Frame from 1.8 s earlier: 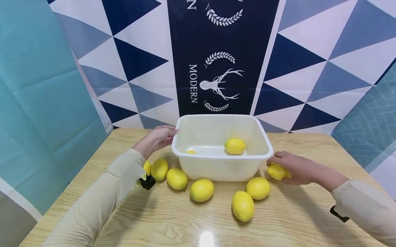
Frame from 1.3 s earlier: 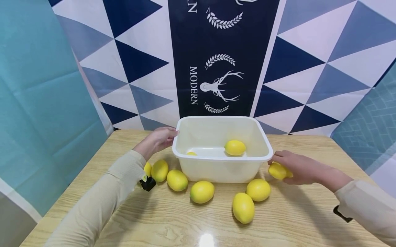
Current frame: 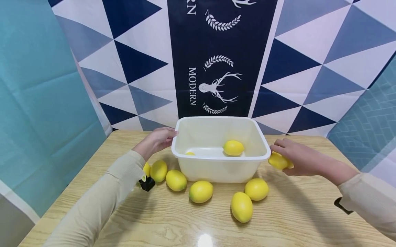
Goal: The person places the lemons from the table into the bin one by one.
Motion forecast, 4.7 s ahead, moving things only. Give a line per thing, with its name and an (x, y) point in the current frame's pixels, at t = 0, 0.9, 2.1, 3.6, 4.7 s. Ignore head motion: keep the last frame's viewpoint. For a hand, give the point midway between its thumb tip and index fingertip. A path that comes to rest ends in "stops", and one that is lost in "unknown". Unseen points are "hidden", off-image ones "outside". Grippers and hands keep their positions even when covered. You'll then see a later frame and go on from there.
yellow lemon: (280, 161) (283, 153) (282, 135) (248, 123) (242, 140)
right hand: (283, 163) (287, 158) (286, 140) (253, 128) (246, 139)

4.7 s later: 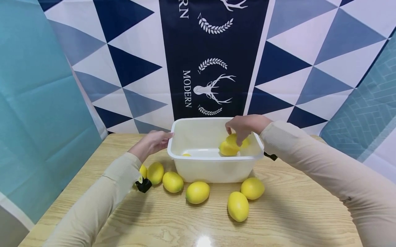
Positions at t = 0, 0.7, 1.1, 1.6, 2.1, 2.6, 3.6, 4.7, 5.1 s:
yellow lemon: (252, 188) (252, 188) (252, 188) (252, 188) (252, 188) (252, 188) (252, 189) (256, 196) (258, 198)
right hand: (241, 141) (251, 138) (259, 141) (266, 150) (266, 161) (263, 178) (260, 190) (257, 199) (259, 201)

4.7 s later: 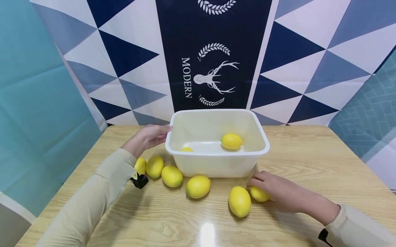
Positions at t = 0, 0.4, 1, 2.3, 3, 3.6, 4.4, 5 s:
yellow lemon: (260, 191) (262, 194) (262, 196) (267, 187) (270, 188) (271, 188) (268, 181) (262, 166)
right hand: (262, 196) (264, 199) (263, 201) (270, 191) (272, 193) (274, 194) (272, 185) (265, 170)

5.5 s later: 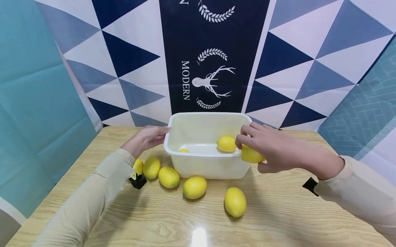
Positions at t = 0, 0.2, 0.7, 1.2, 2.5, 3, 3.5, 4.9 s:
yellow lemon: (253, 152) (251, 149) (248, 141) (244, 132) (234, 127) (233, 150) stops
right hand: (256, 157) (254, 154) (251, 147) (246, 138) (235, 131) (238, 136) (243, 137) (246, 163)

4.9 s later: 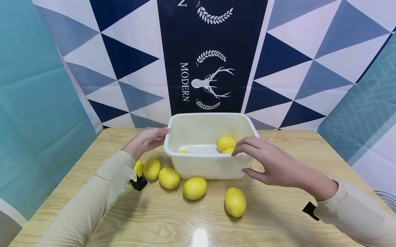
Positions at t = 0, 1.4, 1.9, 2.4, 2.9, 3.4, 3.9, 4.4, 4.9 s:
yellow lemon: (235, 202) (235, 202) (233, 201) (231, 198) (229, 197) (236, 196) (243, 194) (244, 189) (244, 189)
right hand: (245, 164) (246, 209) (240, 205) (235, 202) (234, 201) (240, 201) (247, 200) (249, 194) (248, 194)

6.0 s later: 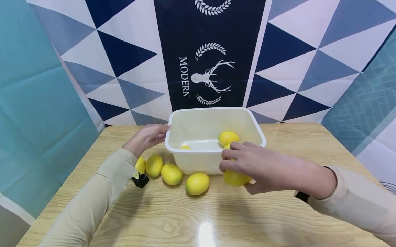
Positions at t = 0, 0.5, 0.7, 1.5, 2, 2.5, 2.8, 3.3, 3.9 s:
yellow lemon: (238, 174) (238, 163) (240, 152) (233, 128) (232, 120) (230, 121) (231, 123) (210, 146) (210, 146)
right hand: (241, 180) (242, 169) (243, 159) (236, 132) (233, 122) (231, 121) (231, 123) (236, 123) (256, 121)

